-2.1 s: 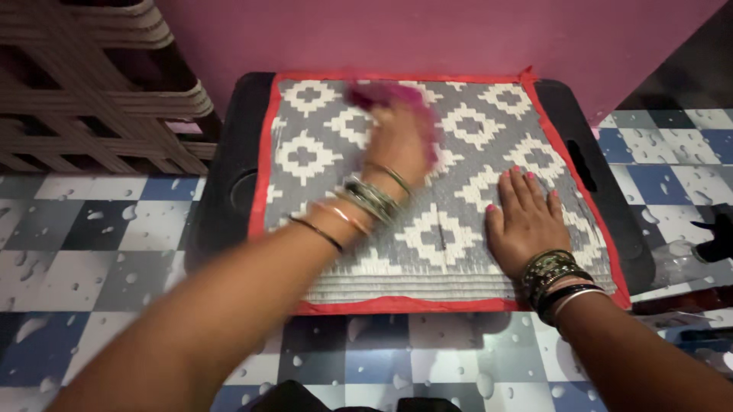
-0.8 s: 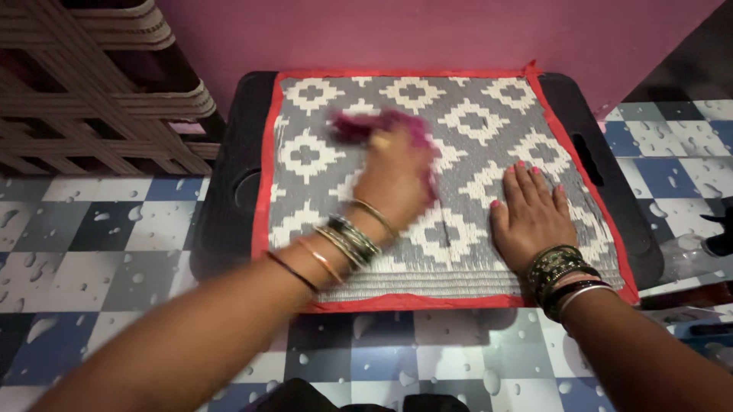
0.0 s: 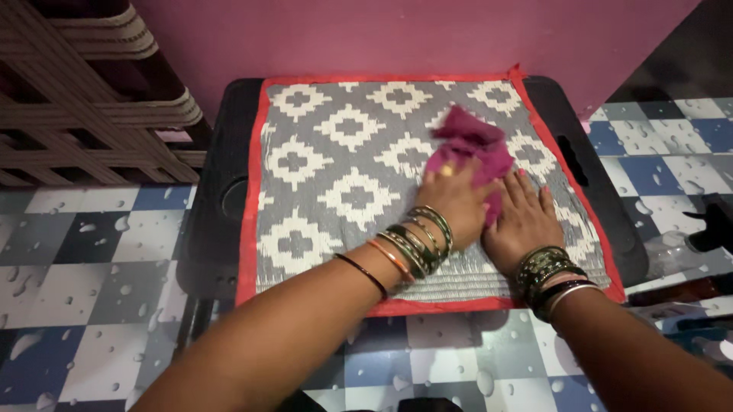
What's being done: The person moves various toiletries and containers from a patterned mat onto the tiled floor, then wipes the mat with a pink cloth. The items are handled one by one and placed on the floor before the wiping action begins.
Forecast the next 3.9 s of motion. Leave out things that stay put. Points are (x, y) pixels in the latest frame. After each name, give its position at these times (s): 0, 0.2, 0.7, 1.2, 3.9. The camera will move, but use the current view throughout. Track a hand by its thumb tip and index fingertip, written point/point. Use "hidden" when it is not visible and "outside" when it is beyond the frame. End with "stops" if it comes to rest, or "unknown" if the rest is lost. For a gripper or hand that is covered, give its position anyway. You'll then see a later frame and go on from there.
pink cloth: (472, 151) (378, 106) (506, 124) (391, 119) (354, 99)
left hand: (472, 179)/(473, 156) (357, 148)/(355, 139) (462, 170)/(468, 148) (398, 170)/(402, 155) (388, 113)/(388, 117)

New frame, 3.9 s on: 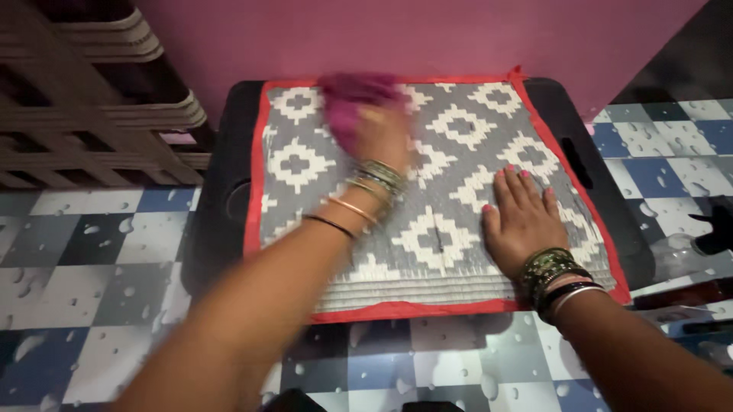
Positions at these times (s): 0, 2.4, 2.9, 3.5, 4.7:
pink cloth: (359, 103) (363, 114) (475, 141) (487, 169) (382, 152)
left hand: (392, 117)/(391, 121) (352, 128)/(350, 136) (463, 196)/(472, 178) (476, 199)/(472, 194) (411, 184)/(397, 170)

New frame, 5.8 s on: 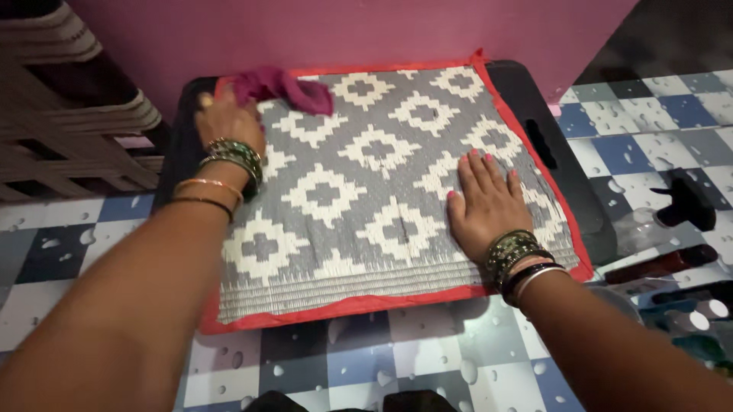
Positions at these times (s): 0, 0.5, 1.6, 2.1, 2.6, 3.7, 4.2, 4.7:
pink cloth: (275, 90) (408, 94) (361, 178) (256, 99) (294, 106) (438, 119) (317, 100) (237, 106)
left hand: (266, 109)/(264, 108) (365, 120)/(363, 127) (378, 220)/(371, 202) (283, 133)/(282, 143) (271, 114)/(271, 129) (462, 151)/(466, 134) (349, 124)/(344, 120) (233, 131)/(224, 124)

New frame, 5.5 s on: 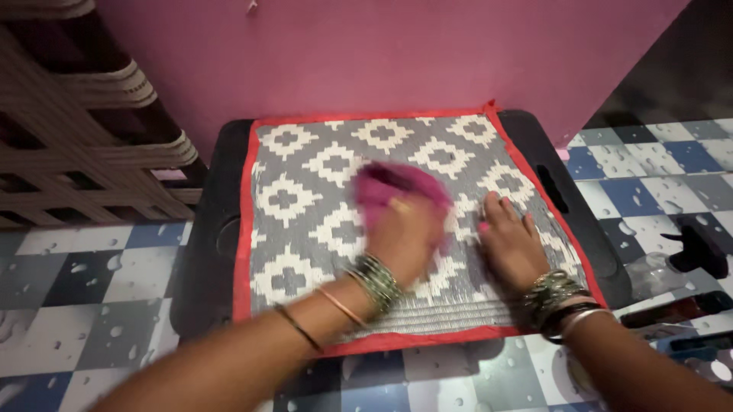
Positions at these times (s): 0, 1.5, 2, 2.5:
pink cloth: (401, 195) (542, 169) (346, 135) (291, 150)
left hand: (420, 228)/(419, 219) (472, 188)/(471, 188) (372, 159)/(362, 154) (292, 183)/(284, 175)
right hand: (487, 224)/(493, 192) (520, 245)/(527, 212) (517, 244)/(525, 207) (518, 242)/(527, 205)

